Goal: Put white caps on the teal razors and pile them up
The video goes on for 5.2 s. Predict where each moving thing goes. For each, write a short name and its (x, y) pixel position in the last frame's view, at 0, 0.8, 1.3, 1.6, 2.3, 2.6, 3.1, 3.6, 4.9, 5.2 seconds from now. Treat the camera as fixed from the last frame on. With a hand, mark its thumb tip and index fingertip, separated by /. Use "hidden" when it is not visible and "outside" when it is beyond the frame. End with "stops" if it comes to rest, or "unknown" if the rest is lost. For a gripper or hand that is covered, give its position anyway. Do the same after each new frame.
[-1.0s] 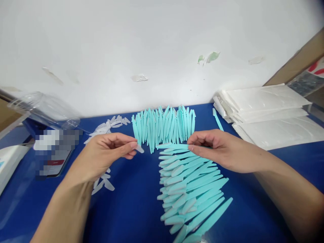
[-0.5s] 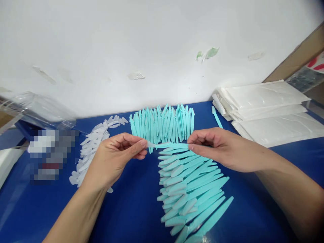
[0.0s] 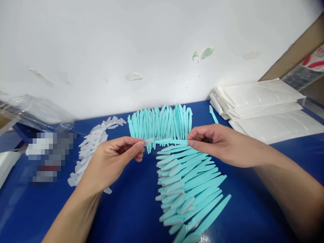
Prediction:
teal razor: (178, 142) (178, 149) (184, 152) (188, 160) hidden hidden hidden hidden hidden hidden
translucent white cap: (148, 142) (156, 150) (166, 156) (172, 164) hidden hidden hidden hidden hidden hidden
teal razor: hidden hidden hidden hidden (195, 122) (201, 122) (194, 125) (175, 143) (187, 160) (186, 163)
translucent white cap: hidden hidden hidden hidden hidden hidden (108, 162) (139, 140) (171, 164) (173, 168)
left hand: (144, 145)/(145, 148) (154, 148)/(151, 158) (164, 157)/(163, 163) (171, 165)/(169, 173) (114, 139)/(111, 143) (104, 162)/(103, 158) (111, 162)/(108, 161) (134, 141)/(130, 143) (169, 167)/(169, 170) (168, 166)/(162, 173)
right hand: (187, 148)/(192, 152) (186, 154)/(190, 157) (184, 152)/(188, 157) (189, 157)/(200, 168) (195, 126)/(198, 127) (201, 127)/(207, 130) (199, 135)/(202, 134) (185, 140)/(185, 143) (193, 160)/(195, 166) (194, 153)/(199, 156)

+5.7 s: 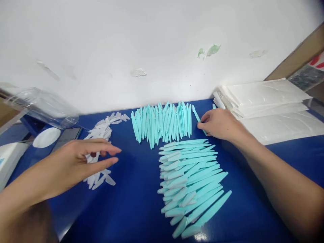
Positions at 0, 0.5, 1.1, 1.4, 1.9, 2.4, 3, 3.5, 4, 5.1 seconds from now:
teal razor: (198, 119) (207, 115) (184, 138) (185, 128) (199, 122) (183, 137) (177, 139) (178, 139) (175, 141) (183, 143)
translucent white cap: hidden hidden (151, 133) (151, 133) (150, 133) (150, 133) (152, 137) (154, 138) (159, 145) (169, 147)
right hand: (199, 123)/(200, 126) (208, 121)/(209, 124) (188, 148)/(193, 148) (189, 139)/(195, 138) (193, 132)/(198, 132) (191, 144)/(194, 146) (189, 146)/(193, 151) (190, 149)/(192, 151) (188, 147)/(191, 151) (191, 150)/(192, 154)

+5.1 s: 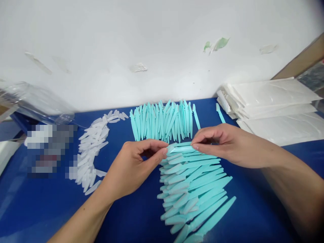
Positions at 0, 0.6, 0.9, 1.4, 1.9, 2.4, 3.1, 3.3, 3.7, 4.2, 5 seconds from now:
teal razor: (196, 118) (196, 118) (198, 119) (210, 109) (190, 134) (185, 144) (186, 149) (186, 151) (192, 158) hidden hidden
translucent white cap: hidden hidden hidden (103, 174) (112, 158) (157, 143) (169, 149) (171, 154) (176, 160) hidden hidden
teal razor: hidden hidden hidden hidden hidden hidden hidden hidden hidden (191, 119) (211, 117)
translucent white cap: hidden hidden hidden hidden (112, 176) (112, 176) (112, 176) (112, 176) (112, 176) (114, 170) (117, 165)
left hand: (168, 151)/(169, 153) (162, 150)/(157, 160) (126, 131)/(119, 139) (102, 179)/(108, 175) (114, 161)/(113, 162) (160, 143)/(155, 140) (169, 150)/(164, 149) (171, 152)/(168, 153) (174, 158)/(173, 162) (172, 155)/(170, 156) (119, 167)/(118, 168)
right hand: (194, 154)/(195, 157) (196, 134)/(202, 138) (199, 123)/(201, 123) (213, 119)/(213, 121) (197, 143)/(198, 142) (193, 149)/(199, 152) (188, 152)/(196, 160) (189, 152)/(192, 158) (193, 155)/(199, 161) (196, 137)/(211, 145) (210, 118)/(211, 121)

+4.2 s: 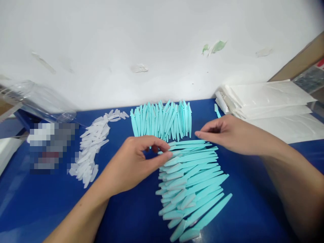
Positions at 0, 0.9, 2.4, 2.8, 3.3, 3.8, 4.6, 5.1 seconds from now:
teal razor: (190, 118) (209, 116) (183, 141) (181, 144) (184, 141) (185, 147) hidden hidden
translucent white cap: (114, 166) (117, 162) (165, 144) (163, 147) (159, 144) (172, 150) hidden hidden
left hand: (170, 152)/(168, 154) (119, 164)/(118, 166) (164, 144)/(163, 150) (166, 152)/(168, 149) (157, 141)/(154, 152) (170, 150)/(170, 158) (159, 140)/(160, 141) (94, 171)/(95, 169)
right hand: (193, 135)/(208, 144) (208, 118)/(209, 121) (192, 147)/(195, 152) (189, 150)/(192, 154) (192, 146)/(196, 150) (186, 149)/(190, 156) (193, 122)/(197, 122) (200, 126)/(204, 128)

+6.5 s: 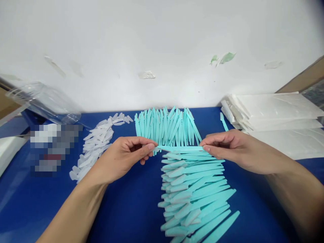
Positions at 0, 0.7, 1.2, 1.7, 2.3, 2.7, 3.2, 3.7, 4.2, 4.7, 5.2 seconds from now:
teal razor: (182, 148) (190, 154) (199, 161) hidden hidden hidden hidden hidden hidden hidden hidden
translucent white cap: (157, 148) (171, 155) (182, 162) hidden hidden hidden hidden hidden hidden hidden hidden
teal razor: hidden hidden (198, 131) (198, 131) (202, 122) (189, 138) (186, 148) (185, 152) (186, 153) (187, 153) (191, 156)
translucent white cap: hidden hidden hidden hidden (87, 186) (123, 163) (159, 144) (162, 149) (160, 149) (159, 147) (174, 156)
left hand: (155, 146)/(155, 150) (169, 153)/(169, 156) (179, 163)/(182, 168) (161, 147)/(161, 149) (85, 188)/(85, 189) (116, 170)/(117, 165) (155, 142)/(155, 144) (160, 145)/(159, 148) (157, 145)/(156, 149) (153, 144)/(153, 146) (171, 154)/(171, 157)
right hand: (202, 153)/(202, 159) (201, 155)/(201, 161) (205, 157)/(207, 163) (196, 134)/(200, 134) (203, 127)/(205, 131) (200, 142)/(202, 146) (194, 151)/(200, 158) (195, 156)/(199, 161) (195, 154)/(200, 160) (197, 153)/(201, 161) (195, 159)/(198, 162)

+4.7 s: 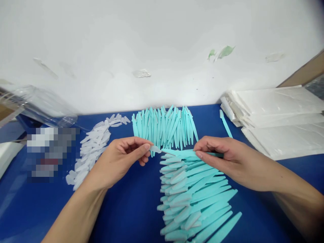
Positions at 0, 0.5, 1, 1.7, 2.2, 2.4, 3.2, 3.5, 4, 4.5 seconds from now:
teal razor: (185, 154) (190, 157) (190, 161) hidden hidden hidden hidden hidden hidden hidden
translucent white cap: (156, 149) (172, 158) (175, 165) hidden hidden hidden hidden hidden hidden hidden
teal razor: hidden hidden (194, 125) (196, 126) (220, 121) (218, 122) (190, 147) (186, 149) (188, 153) (188, 153)
translucent white cap: hidden hidden hidden hidden (92, 175) (97, 173) (160, 135) (160, 145) (157, 149) (159, 152)
left hand: (150, 146)/(151, 148) (169, 156)/(169, 159) (170, 165)/(171, 170) (144, 142)/(141, 146) (93, 174)/(98, 168) (96, 176)/(103, 175) (156, 137)/(155, 137) (157, 146)/(156, 145) (156, 147)/(156, 150) (158, 149)/(160, 151)
right hand: (195, 154)/(200, 161) (194, 160)/(198, 163) (192, 160)/(195, 164) (197, 132)/(199, 132) (210, 131)/(215, 135) (212, 132)/(221, 140) (189, 150)/(194, 156) (190, 153)/(190, 157) stops

